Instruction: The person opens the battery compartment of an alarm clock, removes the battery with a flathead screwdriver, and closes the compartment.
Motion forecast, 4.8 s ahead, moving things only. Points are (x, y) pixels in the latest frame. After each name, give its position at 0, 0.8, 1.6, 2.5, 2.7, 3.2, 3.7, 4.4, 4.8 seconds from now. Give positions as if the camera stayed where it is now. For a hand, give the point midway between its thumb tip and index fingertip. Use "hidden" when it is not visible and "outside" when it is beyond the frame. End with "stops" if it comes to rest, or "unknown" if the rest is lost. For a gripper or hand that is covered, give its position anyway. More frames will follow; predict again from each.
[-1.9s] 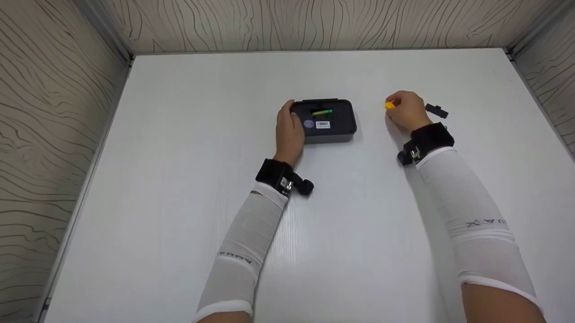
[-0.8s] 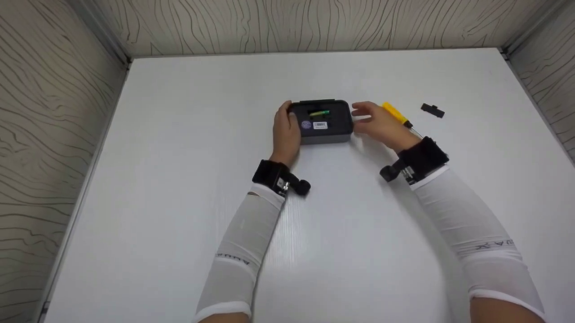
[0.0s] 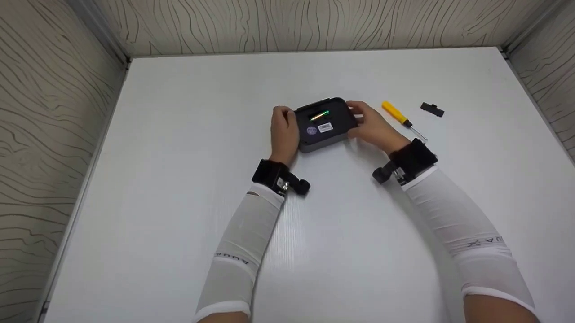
left hand: (299, 120) (309, 118) stops
right hand: (354, 127) (353, 119) (348, 116) (346, 109) (341, 111) (331, 120) (331, 121) (322, 121) (318, 121)

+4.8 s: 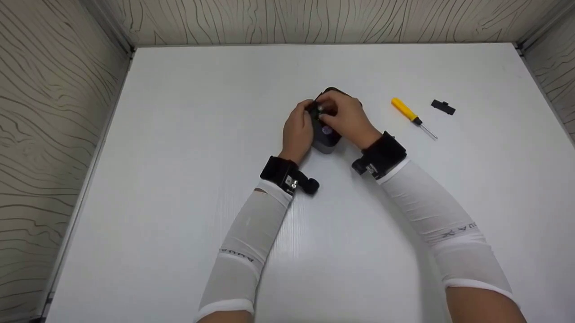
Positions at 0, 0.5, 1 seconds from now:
green and gold battery: (319, 111) (319, 110) (326, 101)

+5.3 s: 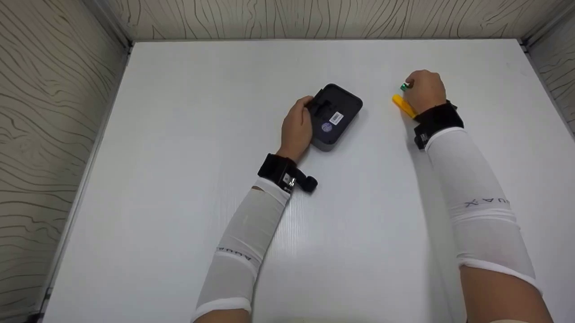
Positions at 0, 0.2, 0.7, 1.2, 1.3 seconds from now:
right hand: (415, 92) (414, 91) (390, 86) (354, 90) (351, 91)

